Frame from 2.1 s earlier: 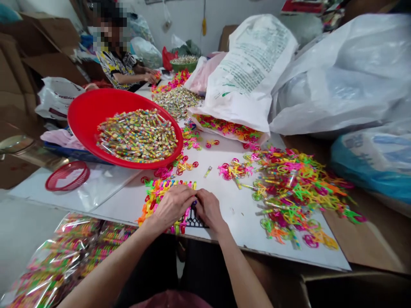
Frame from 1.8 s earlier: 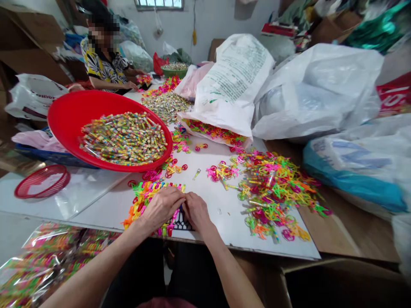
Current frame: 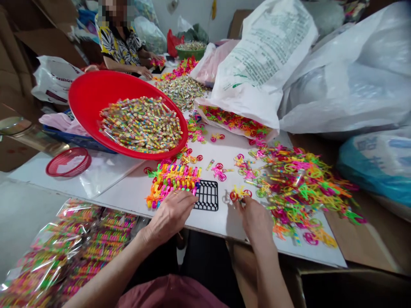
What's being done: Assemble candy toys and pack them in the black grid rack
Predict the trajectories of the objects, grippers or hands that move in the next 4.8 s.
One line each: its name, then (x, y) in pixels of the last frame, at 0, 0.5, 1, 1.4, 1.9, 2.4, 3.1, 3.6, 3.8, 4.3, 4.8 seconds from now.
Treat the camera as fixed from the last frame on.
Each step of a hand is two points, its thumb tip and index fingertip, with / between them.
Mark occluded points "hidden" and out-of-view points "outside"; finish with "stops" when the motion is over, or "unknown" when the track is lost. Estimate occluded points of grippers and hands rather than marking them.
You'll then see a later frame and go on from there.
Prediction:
yellow and red candy toy: (240, 196) (217, 187) (221, 184) (221, 184) (221, 184) (221, 184) (221, 184) (226, 185) (212, 210) (208, 203) (202, 198)
left hand: (192, 205)/(200, 200) (184, 194)/(191, 190) (188, 209)/(195, 203) (191, 208)/(197, 202) (191, 208)/(197, 203) (192, 209)/(198, 204) (194, 211)/(201, 206) (194, 208)/(202, 201) (198, 209)/(207, 206) (205, 216)/(208, 206) (203, 213)/(206, 210)
right hand: (235, 200)/(239, 203) (222, 198)/(222, 195) (195, 204)/(192, 205) (196, 207)/(193, 205) (195, 203)/(190, 199) (197, 207)/(195, 206) (204, 199)/(202, 201) (225, 194)/(227, 196) (205, 209)/(206, 207) (204, 208)/(200, 207) (203, 210)/(197, 208)

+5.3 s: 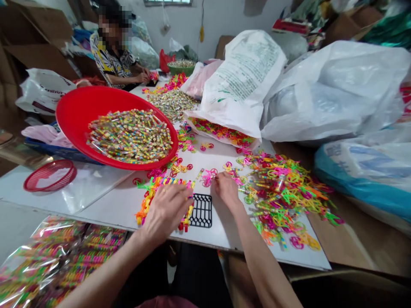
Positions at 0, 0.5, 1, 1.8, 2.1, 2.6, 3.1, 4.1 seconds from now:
pink bicycle candy toy: (209, 177) (207, 195) hidden hidden hidden hidden hidden hidden
green, pink and yellow candy toy: hidden (234, 178) (234, 178) (222, 196) (216, 192) (207, 202) (208, 224) (197, 212)
left hand: (191, 201)/(195, 191) (197, 195)/(202, 193) (199, 195)/(199, 197) (197, 196)/(199, 196) (197, 192)/(198, 194) (215, 210)/(216, 191) (192, 222)/(199, 215) (199, 227)/(197, 228)
right hand: (216, 180)/(214, 179) (200, 195)/(200, 198) (195, 200)/(192, 197) (227, 202)/(226, 199) (218, 199)/(219, 199) (207, 216)/(213, 221) (196, 214)/(194, 215) (198, 221)/(193, 218)

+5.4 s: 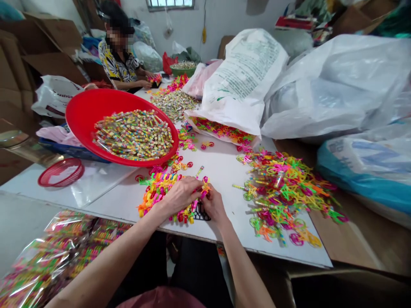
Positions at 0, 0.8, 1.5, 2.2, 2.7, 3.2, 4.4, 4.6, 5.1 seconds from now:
yellow-orange candy toy: hidden hidden (221, 188) (196, 216) (188, 206) hidden hidden hidden hidden
green, pink and yellow candy toy: hidden hidden hidden hidden hidden hidden (205, 181) (204, 179) (202, 195)
left hand: (200, 193)/(205, 186) (202, 192)/(202, 194) (193, 189)/(193, 191) (193, 222)/(196, 213) (187, 222)/(193, 220) (193, 191)/(194, 193) (194, 189)/(193, 183) (200, 185)/(195, 188) (187, 193)/(193, 191)

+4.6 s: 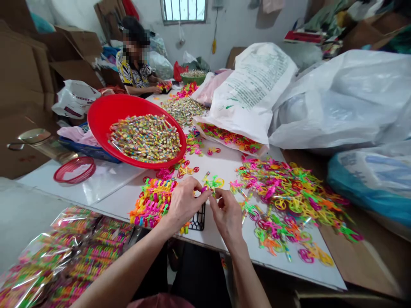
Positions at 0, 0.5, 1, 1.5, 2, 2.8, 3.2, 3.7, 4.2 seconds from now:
green, pink and yellow candy toy: (213, 184) (209, 200) hidden hidden hidden hidden hidden hidden hidden
pink and lime candy toy: (236, 186) (236, 186) (236, 186) (222, 185) (199, 211) (196, 209) hidden hidden hidden
green bicycle candy toy: (249, 209) (249, 209) (249, 209) (249, 209) (249, 209) (249, 209) (249, 209) (230, 209) (208, 196)
left hand: (209, 189)/(203, 192) (194, 197)/(201, 195) (200, 197)/(201, 200) (200, 191)/(198, 193) (195, 218)/(199, 213) (199, 224)/(196, 227) (198, 195)/(201, 193) (203, 196)/(203, 197) (204, 196)/(209, 194)
right hand: (212, 196)/(212, 191) (203, 204)/(201, 203) (198, 203)/(195, 201) (222, 195)/(220, 195) (198, 217)/(195, 212) (197, 222)/(195, 222) (207, 222)/(206, 214) (230, 215)/(231, 215) unknown

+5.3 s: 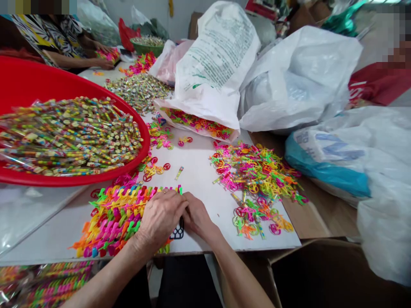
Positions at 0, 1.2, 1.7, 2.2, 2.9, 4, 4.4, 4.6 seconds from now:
green and orange candy toy: hidden hidden hidden (158, 137) (188, 213) (172, 220) hidden hidden
left hand: (185, 202)/(183, 205) (170, 210)/(172, 213) unknown
right hand: (181, 206)/(178, 206) (223, 161)/(218, 165) unknown

